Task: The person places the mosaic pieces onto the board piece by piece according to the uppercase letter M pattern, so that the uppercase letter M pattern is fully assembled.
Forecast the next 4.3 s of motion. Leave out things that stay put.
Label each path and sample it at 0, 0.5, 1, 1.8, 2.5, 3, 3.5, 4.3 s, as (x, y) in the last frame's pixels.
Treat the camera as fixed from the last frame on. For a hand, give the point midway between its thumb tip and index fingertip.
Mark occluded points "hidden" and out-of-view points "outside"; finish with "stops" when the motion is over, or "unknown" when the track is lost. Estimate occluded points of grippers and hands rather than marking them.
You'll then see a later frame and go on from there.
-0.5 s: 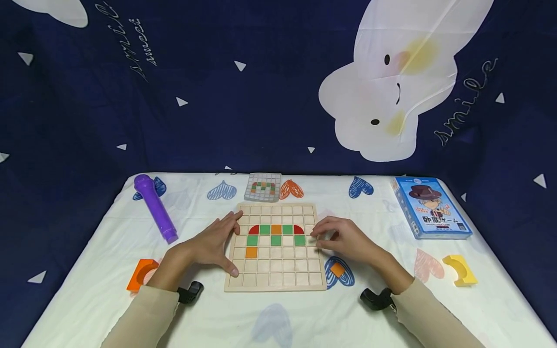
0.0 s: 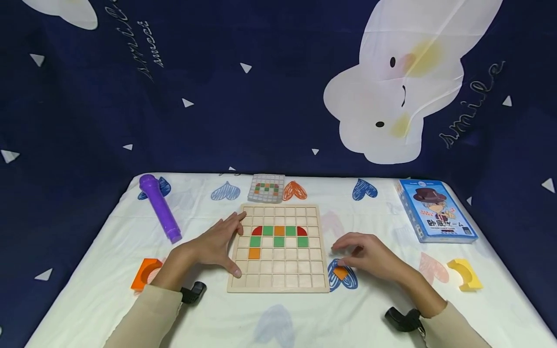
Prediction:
orange square mosaic tile: (341, 273) (341, 273) (341, 272) (338, 262) (316, 252) (310, 254) (306, 254) (304, 254)
right hand: (330, 259) (334, 271) (332, 274) (330, 265) (312, 256) (304, 259) (300, 258) (298, 259)

